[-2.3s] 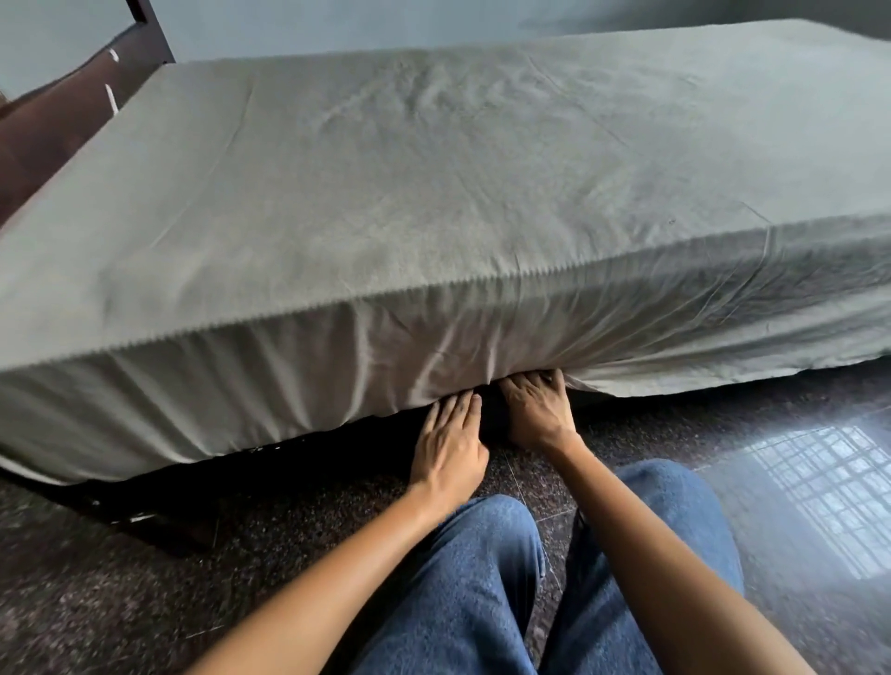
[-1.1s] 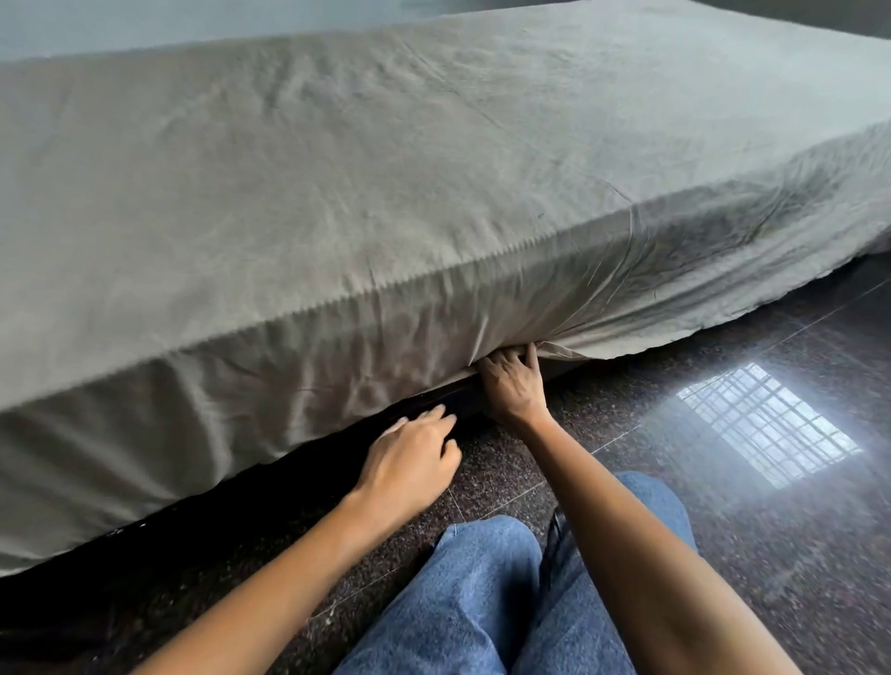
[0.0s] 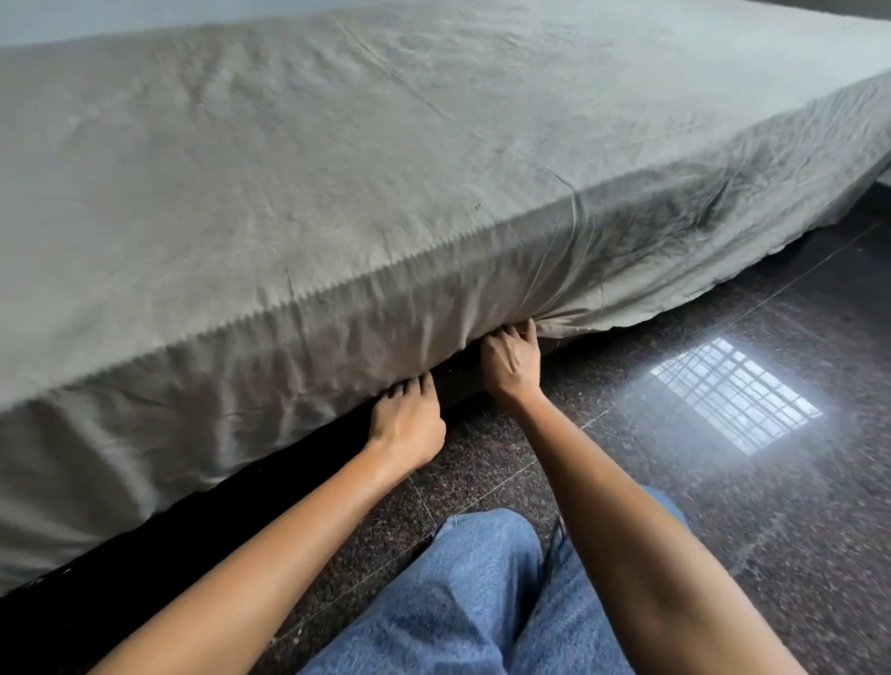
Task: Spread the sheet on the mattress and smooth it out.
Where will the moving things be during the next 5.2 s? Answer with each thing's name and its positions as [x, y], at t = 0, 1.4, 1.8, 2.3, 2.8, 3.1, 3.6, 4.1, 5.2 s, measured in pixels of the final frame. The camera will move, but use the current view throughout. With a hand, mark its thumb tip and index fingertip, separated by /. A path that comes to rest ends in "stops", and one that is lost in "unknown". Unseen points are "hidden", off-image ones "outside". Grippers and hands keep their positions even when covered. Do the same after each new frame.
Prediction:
grey bed sheet: [418, 195] [477, 179] [497, 168] [508, 172] [506, 179] [504, 171] [517, 167] [522, 168] [548, 121]
left hand: [428, 409]/[419, 363] [523, 378]/[511, 333] [563, 331]/[557, 304] [578, 340]/[572, 301] [567, 353]/[555, 354] [578, 332]/[578, 326] [605, 322]/[592, 281] [608, 297]/[602, 297] [672, 269]/[655, 264]
right hand: [488, 351]/[486, 348] [553, 342]/[549, 322] [546, 331]/[547, 324] [624, 319]/[600, 305] [609, 309]/[598, 287] [597, 285]/[589, 284] [636, 306]/[605, 288] [646, 305]/[631, 281] [682, 286]/[664, 255]

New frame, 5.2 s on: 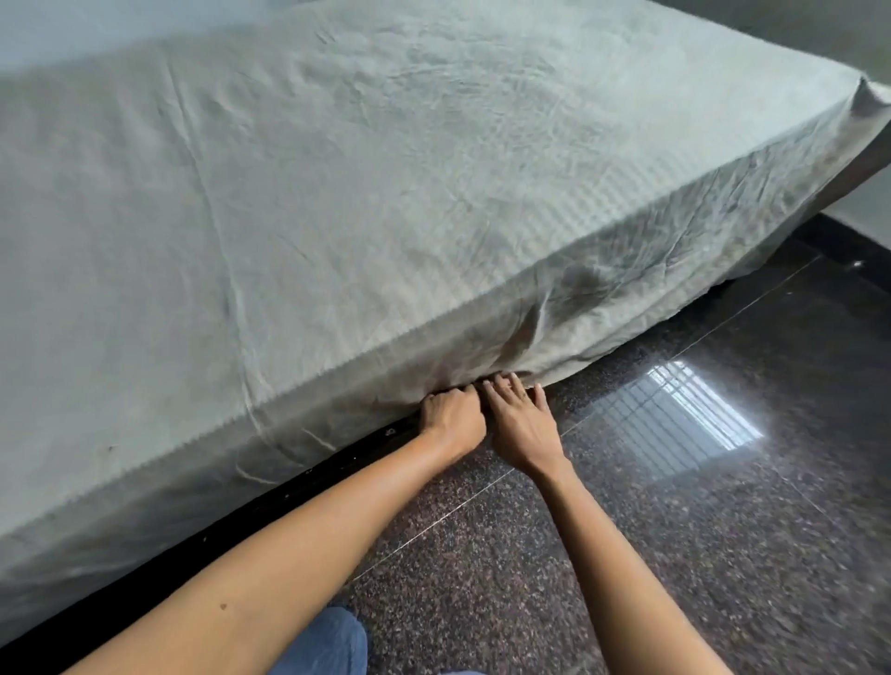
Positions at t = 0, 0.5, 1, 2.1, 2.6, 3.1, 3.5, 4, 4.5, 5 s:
grey bed sheet: [334, 237] [350, 233] [406, 214] [406, 214] [406, 214] [406, 214] [406, 214] [406, 214] [367, 217] [343, 227]
left hand: [470, 410]/[467, 392] [516, 403]/[532, 373] [531, 274]/[518, 238] [537, 254]/[524, 220] [551, 234]/[529, 213] [578, 207]/[555, 199] [578, 208]/[558, 193] [585, 218]/[563, 205] [544, 382]/[547, 368] [509, 416]/[493, 390]
right hand: [494, 418]/[485, 375] [567, 411]/[553, 356] [561, 260]/[560, 213] [542, 257]/[543, 227] [562, 219]/[554, 214] [589, 194]/[575, 190] [584, 201]/[570, 197] [592, 209]/[569, 196] [620, 316]/[603, 301] [570, 380]/[550, 377]

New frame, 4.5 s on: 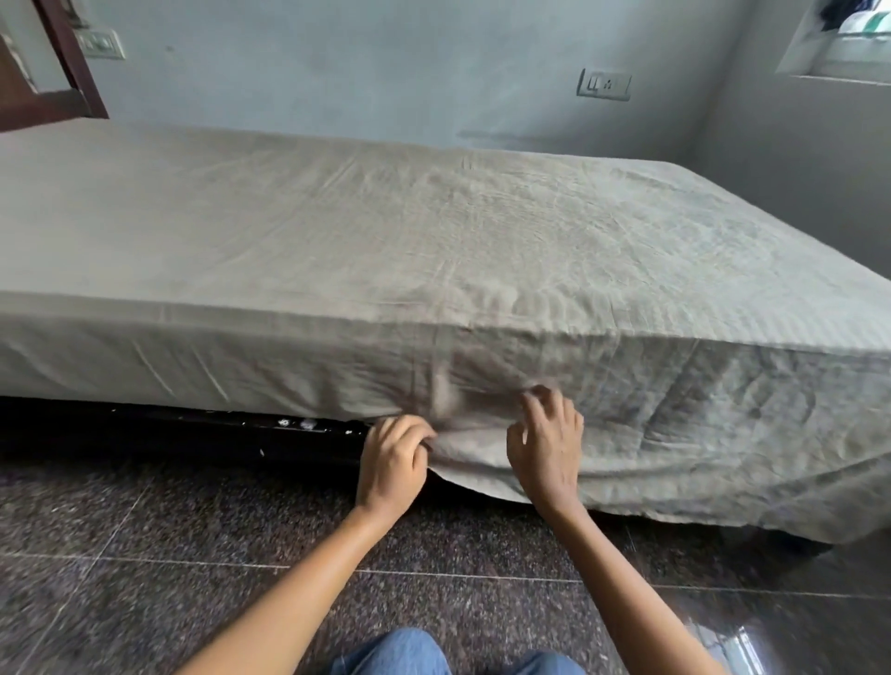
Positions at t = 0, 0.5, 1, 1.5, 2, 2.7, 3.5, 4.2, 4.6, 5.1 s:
grey bed sheet: [425, 285] [408, 288] [406, 289] [406, 294] [405, 289] [407, 291] [426, 288] [437, 294] stops
left hand: [413, 445]/[432, 440] [389, 477]/[394, 446] [389, 443]/[405, 411] [415, 444]/[424, 415] [421, 450]/[425, 418] [443, 469]/[459, 440] [511, 452]/[512, 415] [536, 463]/[555, 421] [549, 463]/[553, 423] [565, 460]/[579, 430]
right hand: [524, 427]/[520, 408] [459, 474]/[449, 466] [441, 465]/[448, 423] [462, 460]/[450, 429] [445, 476]/[441, 447] [481, 462]/[461, 428] [532, 452]/[537, 438] [597, 475]/[571, 436] [605, 470]/[594, 440] [587, 467]/[594, 437]

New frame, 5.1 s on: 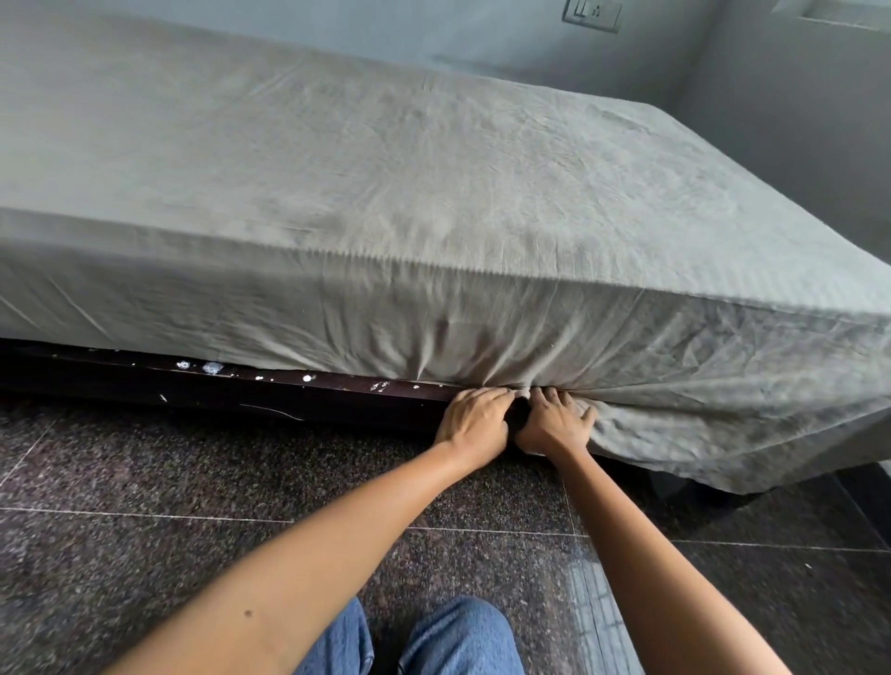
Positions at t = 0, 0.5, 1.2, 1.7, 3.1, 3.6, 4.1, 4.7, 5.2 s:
grey bed sheet: [390, 234] [393, 234] [419, 236] [427, 239] [516, 251] [525, 250] [544, 252] [529, 252] [553, 256]
left hand: [496, 415]/[515, 383] [523, 411]/[525, 377] [512, 431]/[532, 415] [546, 414]/[566, 388] [648, 415]/[650, 412] [658, 417]/[668, 399] [700, 408]/[697, 404] [693, 428]/[692, 401] [693, 426]/[716, 414]
right hand: [521, 422]/[532, 392] [533, 406]/[541, 396] [595, 444]/[592, 411] [592, 435]/[596, 397] [659, 411]/[654, 405] [679, 436]/[660, 408] [706, 436]/[703, 433] [715, 435]/[706, 412] [764, 447]/[740, 414]

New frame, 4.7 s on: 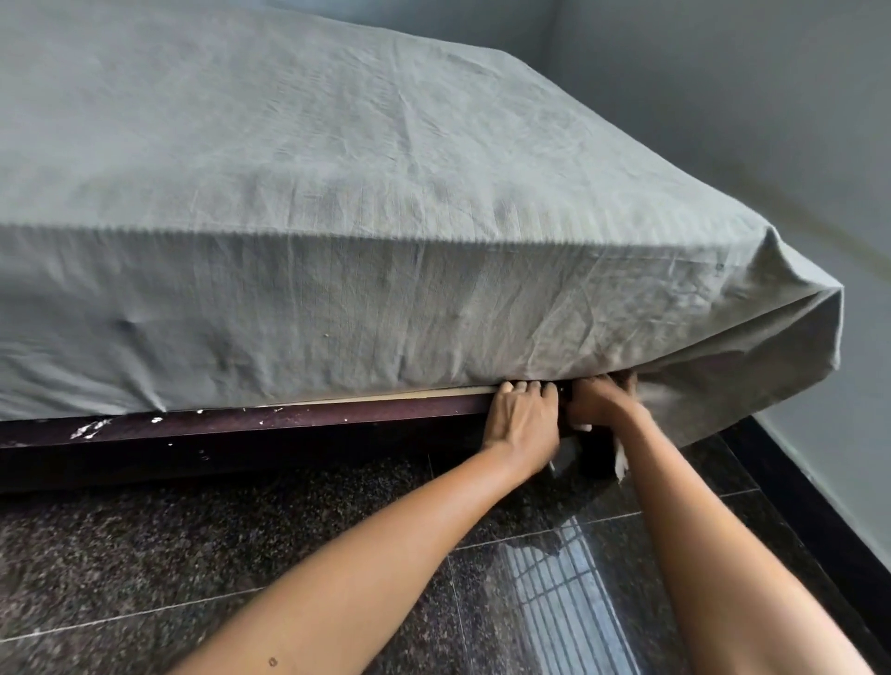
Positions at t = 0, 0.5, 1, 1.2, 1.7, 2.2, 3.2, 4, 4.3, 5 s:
grey bed sheet: [334, 216] [359, 217] [384, 220] [386, 219] [383, 224] [396, 224] [401, 224] stops
left hand: [546, 410]/[545, 376] [543, 408]/[570, 389] [584, 404]/[606, 407] [588, 398]/[609, 405] [591, 406]/[608, 377] [595, 407]/[615, 395] [598, 404]/[621, 378] [595, 412]/[623, 381] stops
right hand: [577, 410]/[570, 384] [623, 417]/[597, 383] [624, 405]/[622, 375] [618, 407]/[619, 374] [645, 419]/[622, 381] [622, 398]/[614, 385] [655, 410]/[643, 367] [691, 362]/[697, 358] [698, 321]/[676, 305] [702, 352]/[671, 348]

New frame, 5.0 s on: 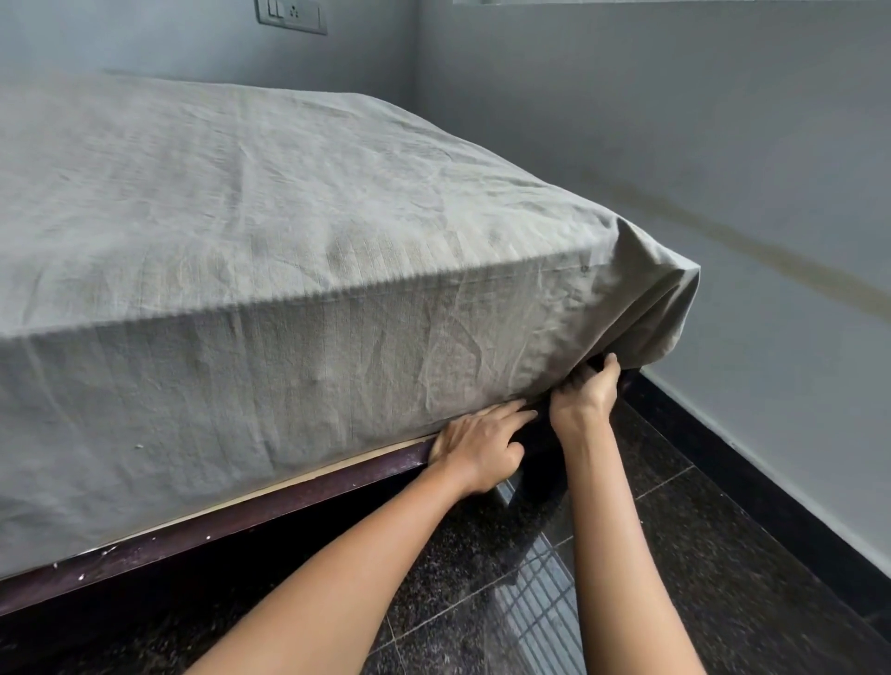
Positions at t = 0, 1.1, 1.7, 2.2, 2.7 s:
grey bed sheet: [265, 278] [239, 164] [254, 135] [292, 131] [311, 135]
left hand: [514, 440]/[537, 403] [587, 303]/[626, 300] [622, 213]/[641, 214] [629, 230]/[620, 255] [630, 214]/[616, 233]
right hand: [601, 353]/[575, 353] [696, 337]/[675, 327] [699, 276]/[701, 260] [666, 255]/[655, 250] [631, 272]/[625, 271]

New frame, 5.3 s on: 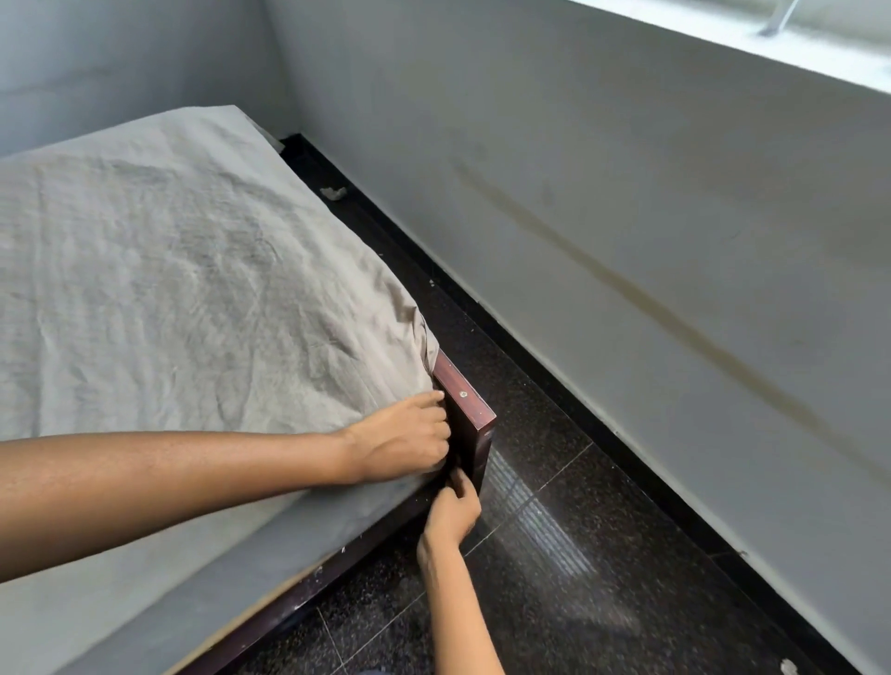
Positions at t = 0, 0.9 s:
grey bed sheet: [181, 355] [107, 323]
left hand: [432, 445]/[420, 458] [397, 349]/[406, 353]
right hand: [441, 494]/[450, 465] [414, 357]/[401, 344]

